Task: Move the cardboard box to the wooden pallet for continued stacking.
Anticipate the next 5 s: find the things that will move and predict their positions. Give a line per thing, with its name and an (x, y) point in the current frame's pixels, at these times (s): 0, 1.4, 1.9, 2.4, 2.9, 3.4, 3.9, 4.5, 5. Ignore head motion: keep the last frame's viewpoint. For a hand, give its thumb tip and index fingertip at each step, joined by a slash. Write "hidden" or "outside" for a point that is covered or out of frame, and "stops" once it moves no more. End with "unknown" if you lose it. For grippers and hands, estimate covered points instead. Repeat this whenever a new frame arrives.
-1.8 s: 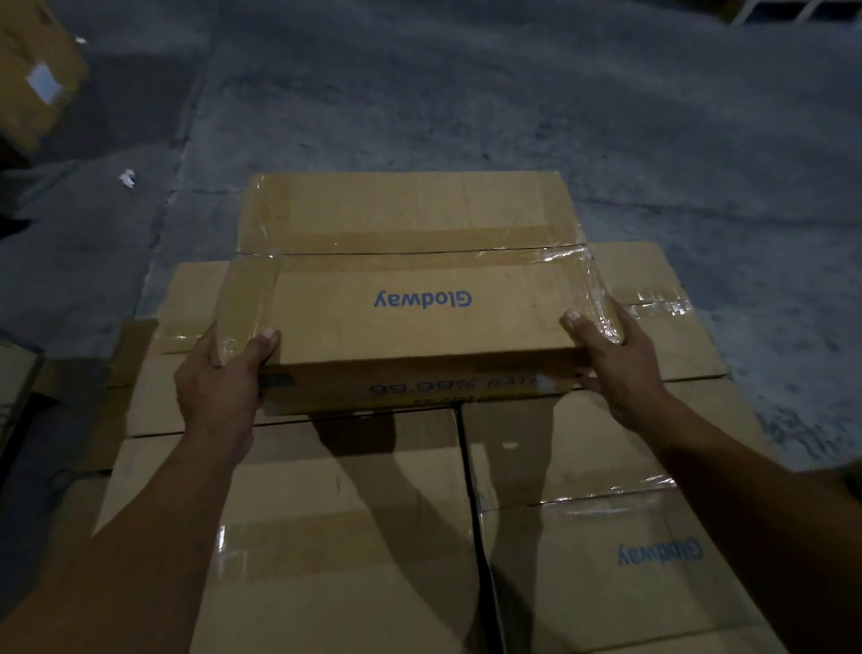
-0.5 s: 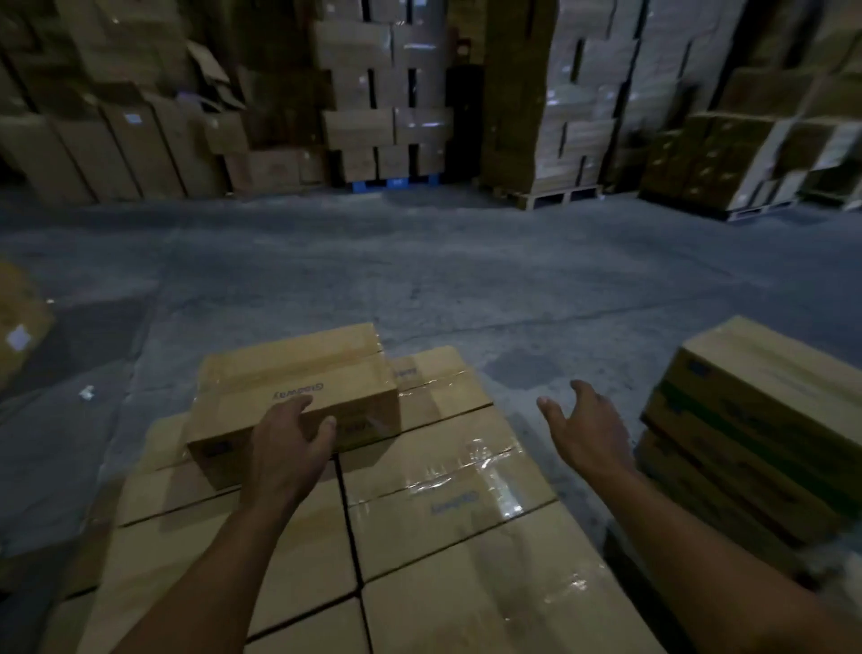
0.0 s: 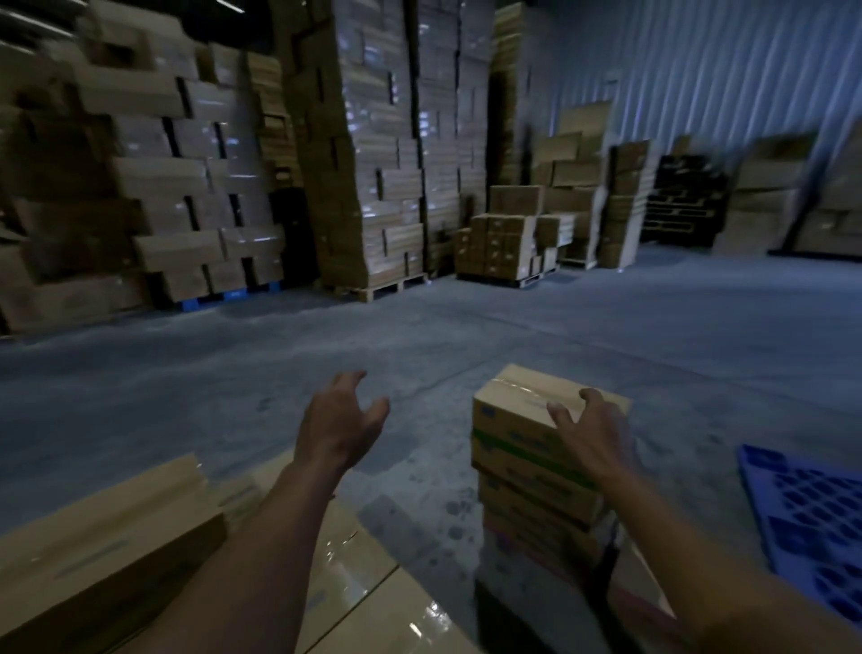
Glodway box with green stripe: (539, 425) (539, 425) (549, 427) (545, 396) (517, 350) (453, 341) (361, 372) (304, 427) (289, 461)
left hand: (384, 395)/(360, 369) (524, 377)/(515, 370) (510, 397)/(489, 386) (502, 351)/(495, 348) (489, 326)/(472, 322) (436, 334)/(418, 327) (310, 386)/(283, 379) (244, 454)/(218, 452) (237, 482)/(211, 487)
right hand: (553, 399)/(580, 391) (596, 400)/(614, 405) (583, 424)/(612, 445) (593, 366)/(610, 377) (587, 322)/(591, 330) (534, 314)/(533, 316) (444, 336)/(446, 335) (366, 379)/(370, 375) (345, 411)/(350, 407)

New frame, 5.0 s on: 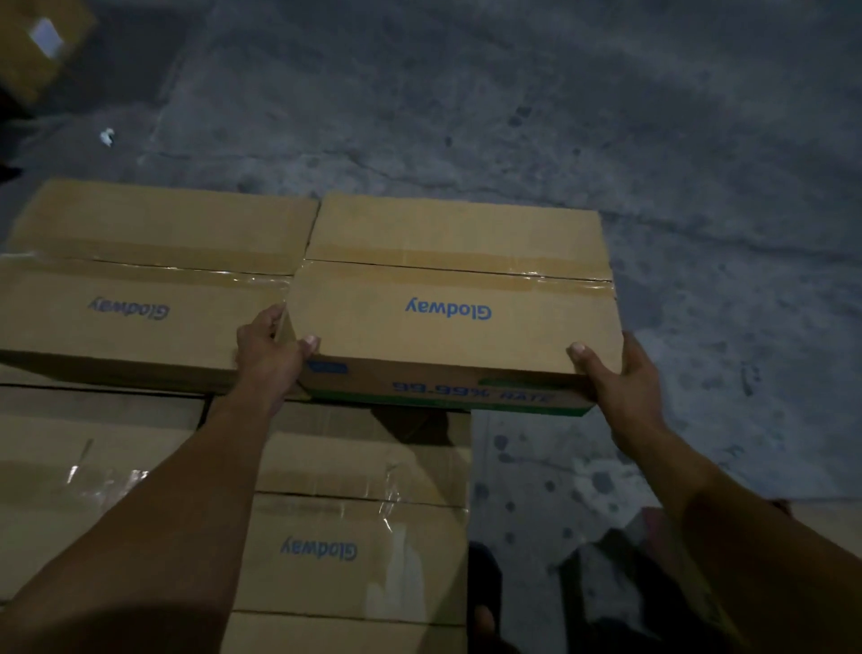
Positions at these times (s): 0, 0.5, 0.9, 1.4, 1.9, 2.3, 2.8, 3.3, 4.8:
Glodway box with green stripe: (451, 297) (434, 295) (438, 295) (431, 329) stops
brown Glodway cardboard box: (831, 526) (831, 526) (831, 526) (831, 526) (831, 526) (831, 526) (831, 526) (831, 526) outside
left hand: (318, 338)/(290, 309) (303, 350)/(285, 314) (305, 346)/(287, 306) (426, 378)/(400, 333) unknown
right hand: (575, 342)/(596, 325) (544, 357)/(575, 343) (543, 360)/(579, 349) (660, 405)/(720, 380) unknown

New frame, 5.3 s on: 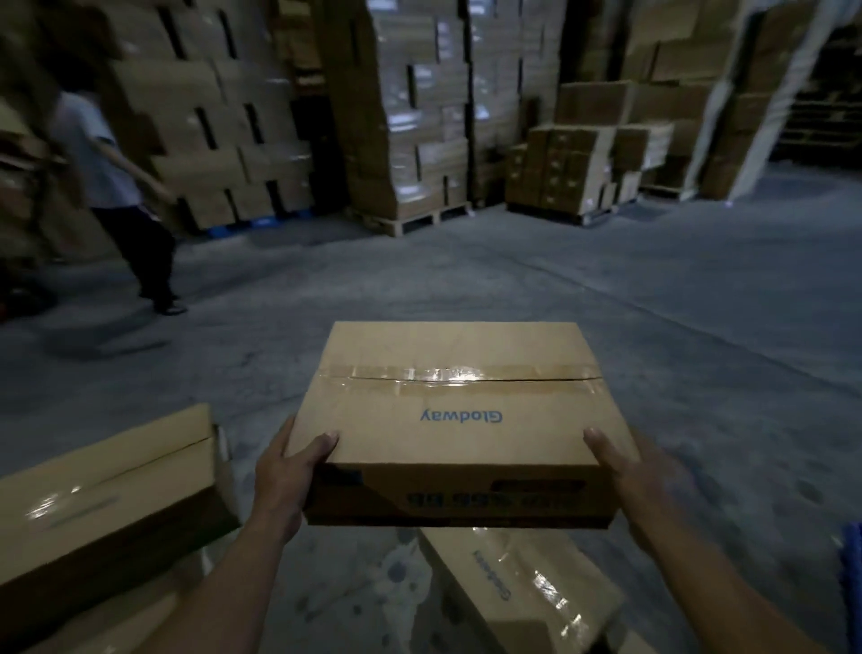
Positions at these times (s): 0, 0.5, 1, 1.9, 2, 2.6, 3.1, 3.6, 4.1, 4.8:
brown Glodway cardboard box: (461, 415) outside outside outside outside outside outside outside outside outside
left hand: (337, 428)/(306, 408) outside unknown
right hand: (593, 431)/(606, 419) outside/(493, 639) outside outside outside outside outside outside outside unknown

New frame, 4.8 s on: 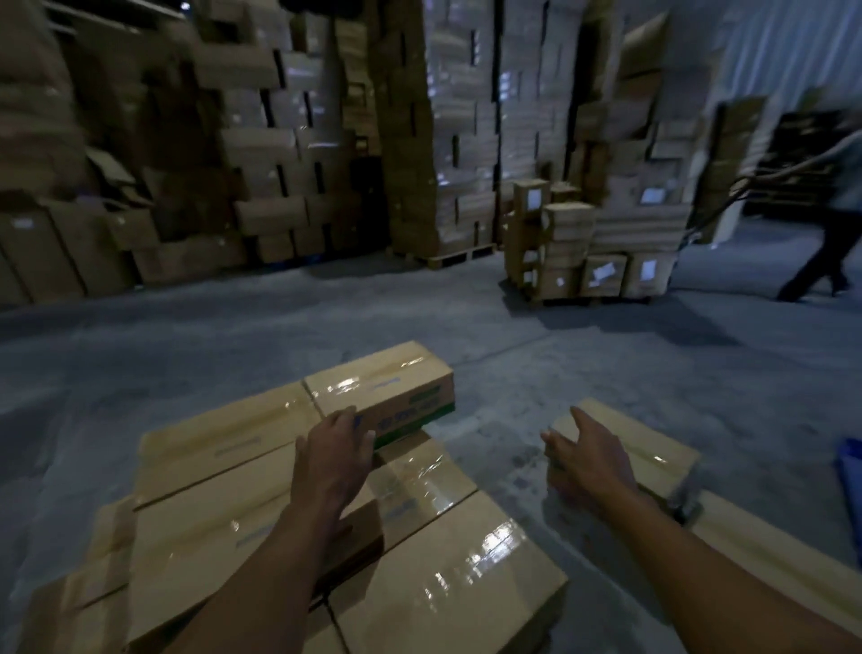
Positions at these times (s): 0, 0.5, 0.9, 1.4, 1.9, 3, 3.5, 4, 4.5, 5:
brown Glodway cardboard box: (637, 452) (637, 452) (637, 452) (637, 452) (637, 452) (634, 364) (656, 292) (665, 309) (643, 377) (562, 371)
left hand: (370, 429)/(352, 407) (602, 375)/(579, 359) (668, 342)/(636, 339) (638, 344)/(620, 346) (582, 408)/(570, 402) (587, 346)/(581, 344) (606, 289)/(593, 282) (612, 321)/(583, 312) (597, 420)/(557, 427) (523, 419)/(485, 429)
right hand: (546, 429)/(573, 407) (732, 397)/(753, 401) (759, 359)/(777, 361) (697, 369)/(713, 375) (652, 429)/(671, 446) (688, 367)/(704, 378) (719, 299)/(727, 301) (726, 313)/(724, 312) (686, 361)/(669, 359) (598, 357)/(589, 353)

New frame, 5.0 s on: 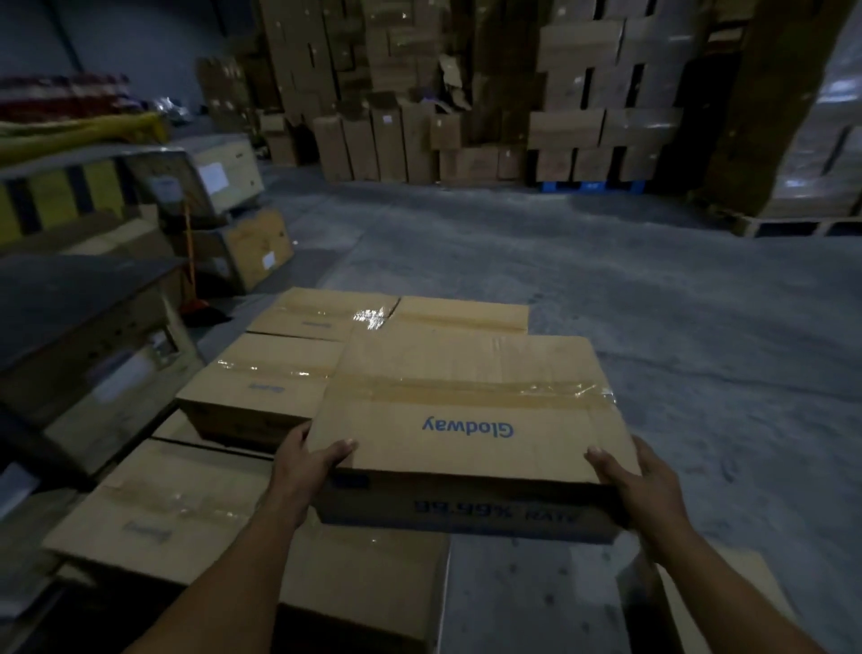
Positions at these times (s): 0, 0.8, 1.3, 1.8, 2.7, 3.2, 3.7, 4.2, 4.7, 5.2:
brown Glodway cardboard box: (471, 425) (426, 396) (434, 397) (436, 400) (444, 403) stops
left hand: (356, 439)/(326, 420) (339, 410)/(335, 397) (360, 415)/(346, 408) (355, 428)/(348, 407) (454, 382)/(456, 364) (754, 551)/(758, 495) outside outside outside outside
right hand: (591, 450)/(601, 437) (492, 419)/(502, 403) (493, 419)/(517, 415) (492, 426)/(525, 431) (575, 467)/(642, 472) outside unknown

